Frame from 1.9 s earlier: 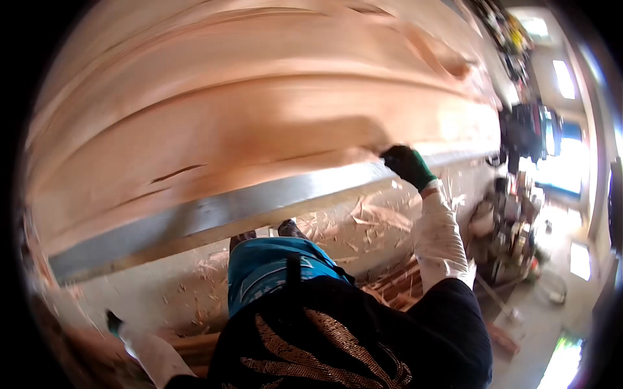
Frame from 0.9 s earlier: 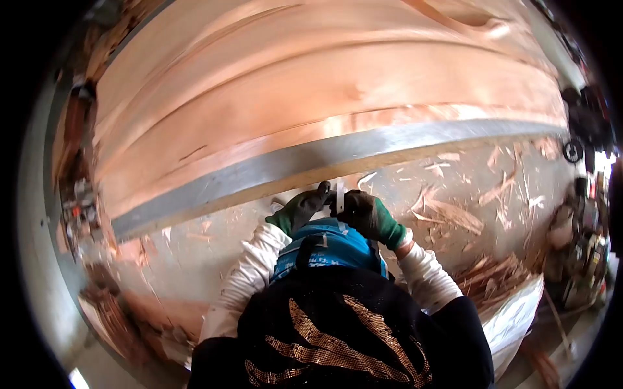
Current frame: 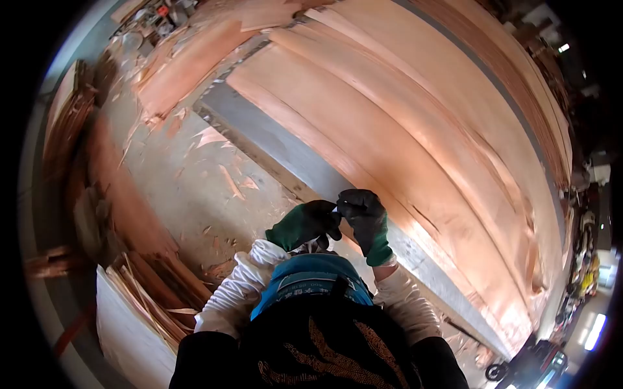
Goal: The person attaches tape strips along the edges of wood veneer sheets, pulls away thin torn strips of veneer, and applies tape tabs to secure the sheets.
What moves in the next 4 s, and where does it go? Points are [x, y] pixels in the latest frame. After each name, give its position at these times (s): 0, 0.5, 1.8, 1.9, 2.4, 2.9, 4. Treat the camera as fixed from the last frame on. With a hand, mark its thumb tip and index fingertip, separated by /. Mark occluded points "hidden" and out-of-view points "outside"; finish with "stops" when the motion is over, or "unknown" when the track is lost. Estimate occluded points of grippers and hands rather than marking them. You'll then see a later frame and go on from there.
short white tape strip: [337, 208] [236, 150] [250, 97] [244, 96] [250, 88] [220, 94] [306, 142]
left hand: [334, 222]/[339, 216] [214, 135]/[221, 137] [233, 84]/[236, 76] [228, 86]/[232, 79] [232, 77]/[237, 74] [209, 87]/[208, 88] [305, 141]/[309, 140]
right hand: [342, 206]/[344, 197] [265, 96]/[265, 85] [249, 83]/[248, 68] [248, 82]/[248, 68] [247, 84]/[248, 67] [240, 89]/[242, 79] [340, 153]/[340, 140]

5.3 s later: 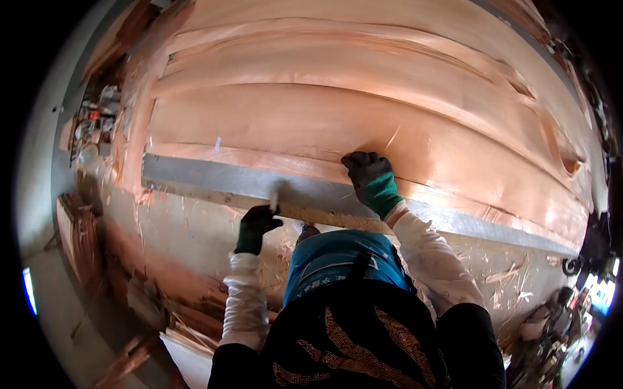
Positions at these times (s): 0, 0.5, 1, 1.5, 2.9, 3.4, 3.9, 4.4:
short white tape strip: [274, 202] [310, 159] [281, 160] [356, 261] [466, 185] [500, 243] [519, 213] hidden
left hand: [270, 216]/[270, 209] [306, 168]/[306, 162] [274, 158]/[273, 165] [356, 267]/[348, 257] [445, 179]/[443, 177] [508, 245]/[500, 245] [530, 222]/[529, 219] [526, 226]/[520, 223]
right hand: [356, 171]/[348, 161] [352, 171]/[344, 159] [314, 173]/[313, 154] [495, 216]/[500, 200] [461, 206]/[462, 195] [543, 233]/[547, 225] [544, 229]/[546, 223] [528, 233]/[531, 226]

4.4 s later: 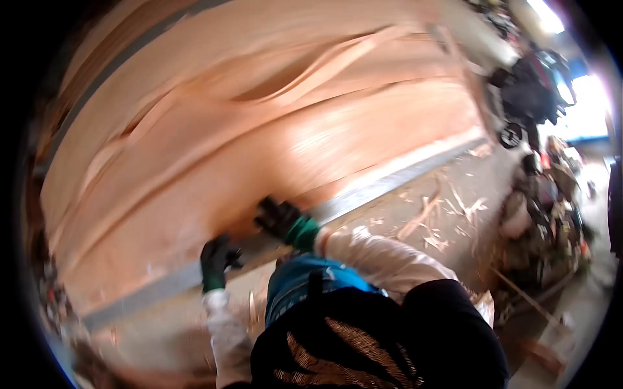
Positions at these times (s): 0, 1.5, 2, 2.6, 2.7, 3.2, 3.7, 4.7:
long white tape strip: hidden [494, 101] [471, 91] [493, 99] [493, 101] [517, 73] [502, 65] [471, 25]
left hand: [224, 241]/[227, 238] [421, 135]/[418, 115] [458, 110]/[453, 98] [458, 88]/[460, 87] [464, 87]/[465, 86] [513, 80]/[508, 83] [497, 74]/[492, 70] [469, 33]/[467, 36]
right hand: [270, 228]/[260, 221] [493, 129]/[490, 122] [470, 101]/[465, 92] [515, 126]/[513, 127] [520, 126]/[516, 127] [509, 77]/[502, 74] [494, 64]/[490, 62] [465, 26]/[460, 25]

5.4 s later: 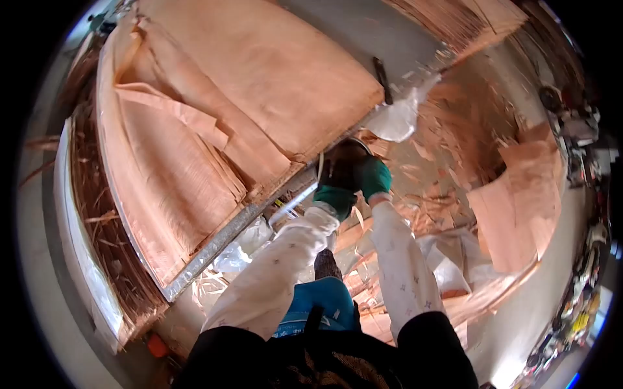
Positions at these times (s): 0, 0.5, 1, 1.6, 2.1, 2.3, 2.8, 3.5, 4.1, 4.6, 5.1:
long white tape strip: [295, 202] [265, 269] [238, 333] [143, 329] [125, 299] [125, 291] [141, 278] [131, 266] [119, 219] [105, 175] [101, 175]
left hand: [354, 193]/[358, 172] [367, 207]/[374, 184] [252, 340]/[257, 329] [155, 332]/[153, 322] [135, 302]/[138, 298] [133, 291]/[136, 287] [142, 278]/[146, 274] [136, 259]/[138, 255] [125, 225]/[128, 218] [109, 179]/[114, 172] [107, 171]/[108, 168]
right hand: [358, 166]/[363, 168] [484, 223]/[482, 226] [248, 331]/[253, 330] [152, 307]/[154, 302] [161, 282]/[160, 278] [157, 284]/[158, 280] [161, 281]/[164, 275] [161, 285]/[158, 276] [128, 232]/[126, 222] [107, 204]/[106, 194] [113, 185]/[112, 175]

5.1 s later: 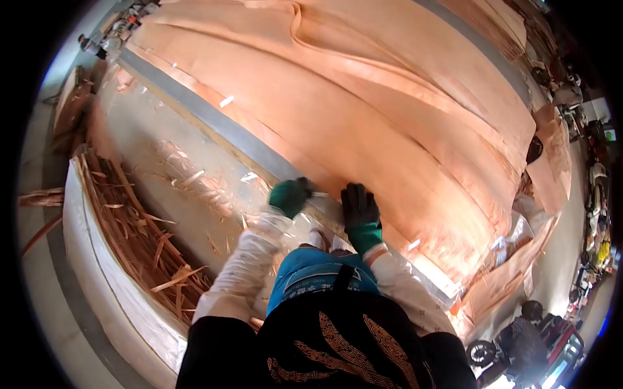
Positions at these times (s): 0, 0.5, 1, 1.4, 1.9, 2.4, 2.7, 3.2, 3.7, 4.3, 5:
long white tape strip: [318, 195] [181, 140] [178, 102] [182, 110] [176, 131] [177, 136] [177, 130] [174, 127] [176, 126] [179, 125] hidden
wide wood veneer sheet: [346, 78] [346, 78] [346, 78] [346, 78] [346, 78] [346, 78] [346, 78] [346, 78] [317, 42] [279, 32] [240, 76]
left hand: [304, 191]/[303, 185] [176, 142]/[179, 143] [172, 104]/[176, 110] [180, 106]/[175, 124] [181, 108]/[176, 121] [181, 128]/[180, 125] [181, 113]/[175, 127] [181, 108]/[179, 118] [180, 111]/[178, 121] [180, 128]/[178, 124] [183, 106]/[175, 113]
right hand: [348, 208]/[347, 193] [345, 131]/[337, 126] [391, 32]/[387, 27] [306, 54]/[323, 38] [294, 62]/[306, 47] [321, 44]/[342, 32] [320, 44]/[341, 30] [326, 42]/[343, 34] [357, 55]/[380, 45] [371, 50]/[373, 52] [300, 150]/[301, 149]

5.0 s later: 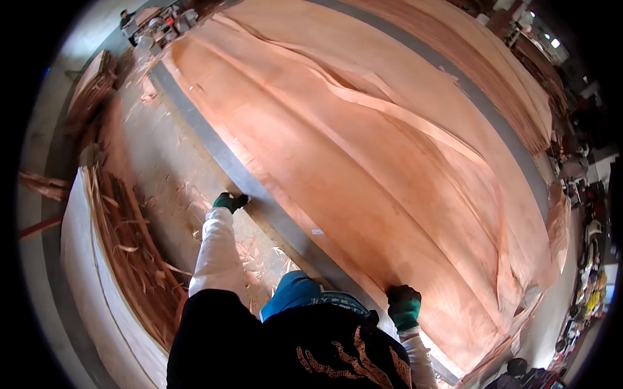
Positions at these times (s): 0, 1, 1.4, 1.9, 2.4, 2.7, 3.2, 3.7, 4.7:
wide wood veneer sheet: [321, 180] [419, 279] stops
long thin veneer strip: [370, 84] [370, 84] [515, 233] [437, 268] [402, 318] [406, 326] [403, 328] [396, 326] [371, 290]
left hand: [250, 199]/[233, 197] [496, 250]/[507, 253] [500, 273]/[498, 274] [422, 296]/[422, 287] [382, 310]/[380, 303] [381, 299]/[377, 291] [377, 297]/[372, 291] [370, 293]/[363, 286] [369, 280]/[357, 270]
right hand: [392, 298]/[393, 296] [433, 309]/[438, 300] [453, 303]/[457, 294] [455, 332]/[467, 324] [450, 367]/[452, 366] [459, 374]/[459, 376] [457, 371]/[457, 374] stops

